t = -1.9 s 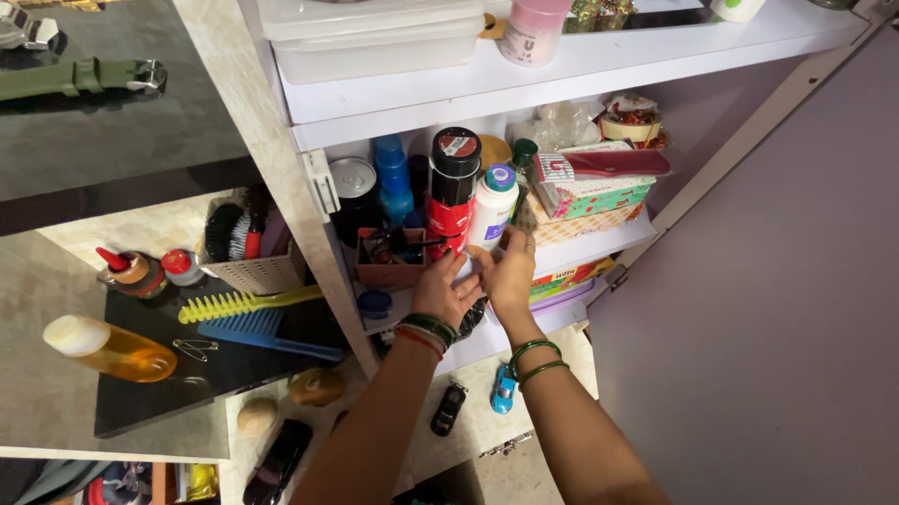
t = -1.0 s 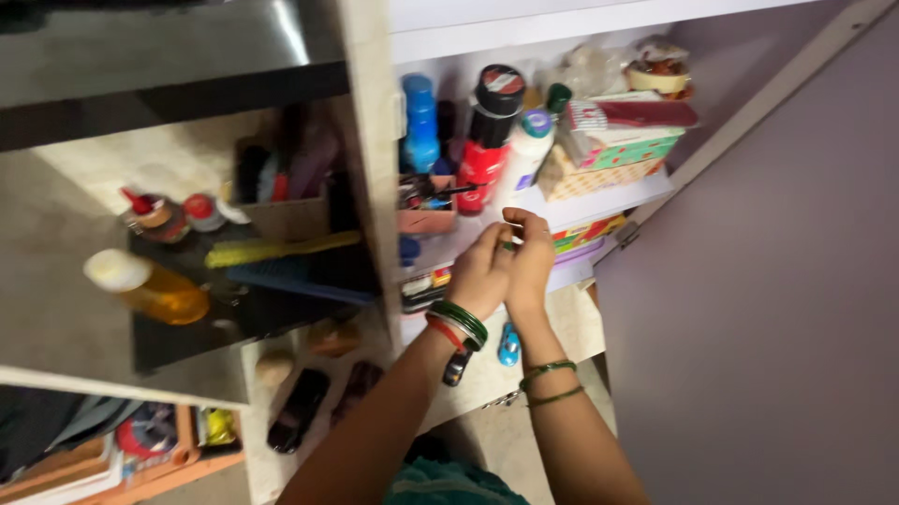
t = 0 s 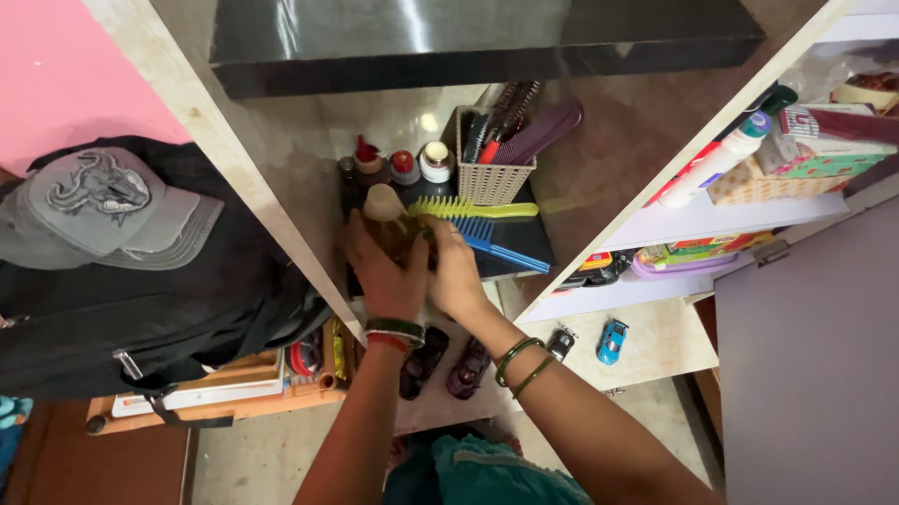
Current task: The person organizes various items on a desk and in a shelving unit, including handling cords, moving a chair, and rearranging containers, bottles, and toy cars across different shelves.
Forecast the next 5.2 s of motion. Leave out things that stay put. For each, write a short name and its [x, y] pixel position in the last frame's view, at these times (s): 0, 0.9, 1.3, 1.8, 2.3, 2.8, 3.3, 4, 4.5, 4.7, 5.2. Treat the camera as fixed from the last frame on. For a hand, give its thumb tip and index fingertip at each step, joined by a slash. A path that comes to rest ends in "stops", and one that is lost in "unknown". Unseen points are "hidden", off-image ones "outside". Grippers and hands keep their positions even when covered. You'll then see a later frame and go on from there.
amber oil bottle with white cap: [392, 229] [565, 247] [779, 221] outside outside outside outside outside stops
left hand: [421, 239]/[352, 210] [598, 274]/[551, 213] [787, 294]/[753, 202] outside outside outside outside outside [513, 275]/[515, 218] [426, 258]/[422, 230] [408, 258]/[411, 262]
right hand: [419, 248]/[422, 214] [558, 269]/[592, 240] [726, 265]/[768, 219] outside outside outside outside outside [552, 249]/[542, 241] [491, 262]/[485, 257] [461, 267]/[454, 257]

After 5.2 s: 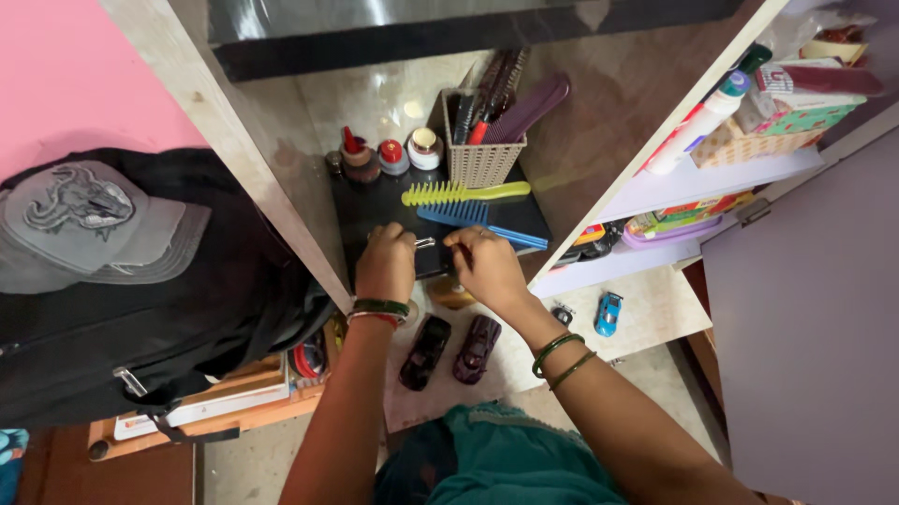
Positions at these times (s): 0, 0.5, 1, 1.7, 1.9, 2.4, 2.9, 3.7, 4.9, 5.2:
metal safety pin: [423, 243] [422, 237] [523, 270] [662, 138] hidden hidden hidden hidden hidden hidden
left hand: [404, 248]/[407, 252] [410, 239]/[406, 237] [510, 251]/[505, 247] [641, 213]/[631, 201] [624, 187]/[624, 177] [629, 183]/[628, 168] [620, 184]/[623, 173] [614, 211]/[617, 206] [464, 230]/[463, 223] [444, 236]/[451, 232]
right hand: [459, 252]/[451, 242] [457, 258]/[448, 248] [517, 236]/[514, 223] [690, 136]/[694, 125] [655, 134]/[653, 121] [664, 147]/[665, 131] [645, 160]/[644, 146] [625, 185]/[625, 174] [483, 240]/[480, 215] [488, 244]/[472, 226]

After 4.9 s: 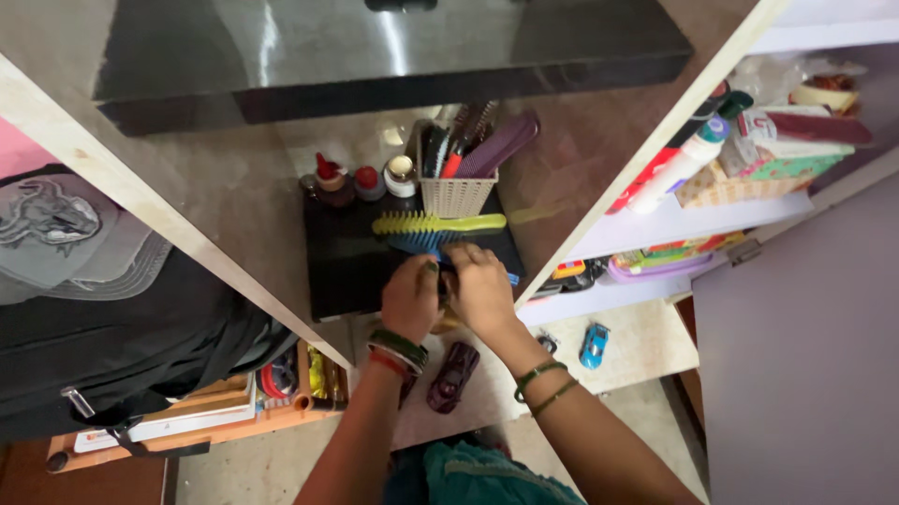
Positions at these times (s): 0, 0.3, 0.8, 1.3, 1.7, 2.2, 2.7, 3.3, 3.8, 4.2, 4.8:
blue comb: [438, 248] [429, 255] [424, 276] [463, 204] [470, 151] [472, 157] [466, 140] stops
yellow-green hairbrush: [438, 223] [438, 223] [438, 223] [438, 223] [438, 223] [438, 223] [438, 223] [438, 223] [434, 246] [436, 221] [535, 167]
left hand: [429, 265]/[431, 257] [412, 268]/[421, 263] [413, 273]/[380, 259] [416, 194]/[398, 161] [427, 180]/[416, 145] [445, 196]/[434, 190] [445, 189]/[432, 183] [426, 237]/[416, 214] [420, 258]/[419, 242] [451, 225]/[434, 206] [437, 198]/[426, 164]
right hand: [449, 277]/[447, 250] [455, 280]/[439, 261] [447, 298]/[437, 274] [456, 198]/[460, 188] [489, 124]/[532, 84] [501, 115]/[502, 92] [456, 144]/[485, 134] [456, 210]/[465, 206] [448, 264]/[439, 238] [446, 244]/[446, 217] [492, 169]/[525, 134]

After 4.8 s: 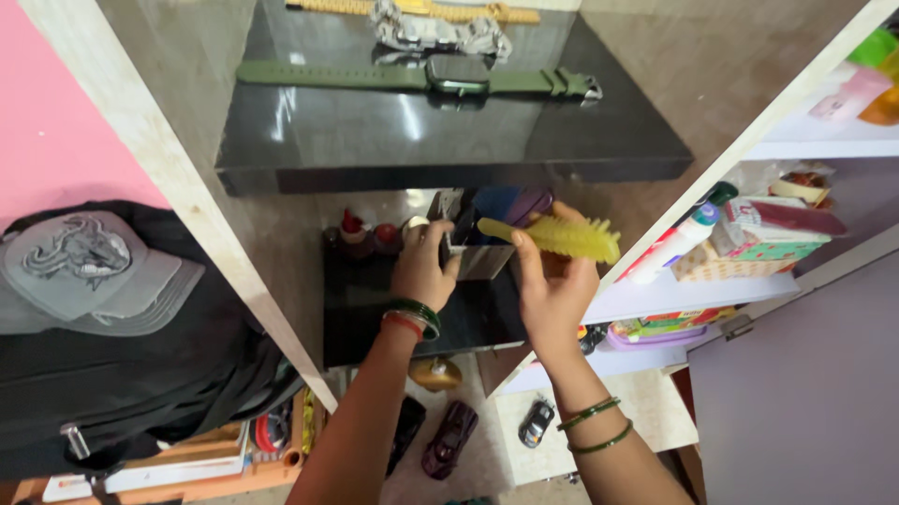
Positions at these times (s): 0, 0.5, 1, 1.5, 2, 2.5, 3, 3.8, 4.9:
yellow-green hairbrush: [553, 237] [519, 208] [498, 214] [506, 215] [503, 212] [503, 212] [503, 212] [503, 212] hidden
beige lattice comb basket: [480, 252] [475, 255] [471, 256] [479, 255] [479, 256] [476, 258] [522, 255] [522, 255] hidden
left hand: [457, 257]/[450, 226] [462, 255]/[455, 248] [466, 259]/[449, 226] [471, 255]/[454, 231] [461, 265]/[443, 228] [462, 276]/[437, 235] [490, 285]/[467, 236] [557, 361]/[526, 313] [564, 492]/[560, 483]
right hand: [518, 236]/[547, 209] [488, 221]/[539, 193] [474, 230]/[514, 209] [500, 210]/[531, 210] [511, 234]/[540, 200] [498, 264]/[518, 221] [512, 284]/[517, 248] [567, 359]/[563, 339] [574, 492]/[579, 474]

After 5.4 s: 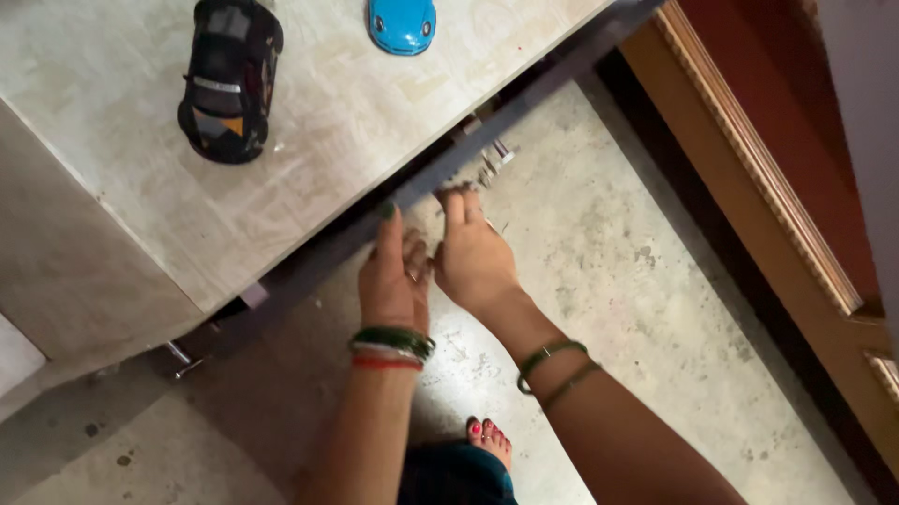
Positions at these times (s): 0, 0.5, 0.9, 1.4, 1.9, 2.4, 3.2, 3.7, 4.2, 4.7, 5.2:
drawer with metal handle: [449, 166] [519, 244] [528, 249] [510, 248] [472, 186] [439, 143] [398, 146] [398, 146] hidden hidden hidden
black cloth: hidden [533, 120] [526, 122] [568, 157] [455, 283] [419, 227] hidden hidden hidden hidden hidden
left hand: [391, 211]/[409, 217] [437, 302]/[457, 298] [440, 310]/[462, 314] [461, 321]/[457, 300] [426, 290]/[429, 248] [376, 252]/[365, 189] unknown
right hand: [440, 253]/[445, 196] [518, 303]/[518, 275] [503, 163]/[505, 132] [587, 158]/[636, 171] [459, 246]/[468, 203] [414, 184]/[413, 150] unknown

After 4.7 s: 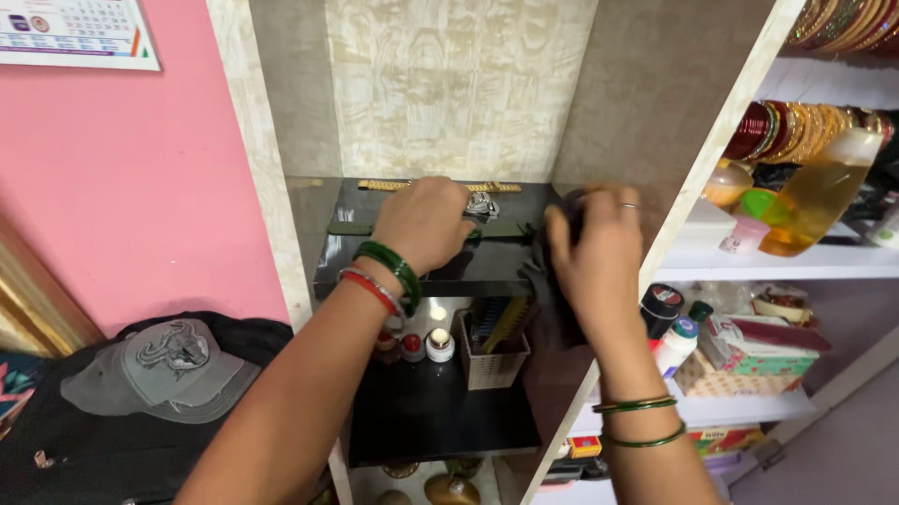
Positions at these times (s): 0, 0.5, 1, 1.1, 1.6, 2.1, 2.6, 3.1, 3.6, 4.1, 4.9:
black cloth: [556, 274] [557, 256] [475, 264] [411, 255] [344, 264] [551, 247] [540, 245] [567, 213] [545, 219] [545, 219] [523, 256]
green strap smartwatch: [469, 233] [467, 193] [452, 110] [448, 86] [443, 95] [474, 186] [467, 223] [460, 233] stops
silver metal watch: [480, 206] [480, 206] [480, 206] [480, 206] [480, 206] [480, 206] [480, 206] [480, 206] [455, 197] [463, 202] [456, 203]
left hand: [471, 226]/[455, 216] [458, 216]/[447, 195] [465, 129]/[454, 102] [466, 107]/[460, 65] [463, 125]/[457, 95] [482, 213]/[487, 193] [454, 246]/[459, 214] [438, 179]/[427, 174] [409, 194]/[410, 188] [424, 191]/[415, 187] [420, 240]/[412, 248]
right hand: [559, 208]/[583, 201] [565, 217]/[570, 216] [482, 232]/[477, 217] [412, 234]/[406, 222] [347, 245]/[333, 226] [518, 231]/[543, 176] [510, 240]/[507, 216] [526, 194]/[512, 179] [504, 217]/[491, 188] [500, 216]/[496, 183] [511, 240]/[524, 237]

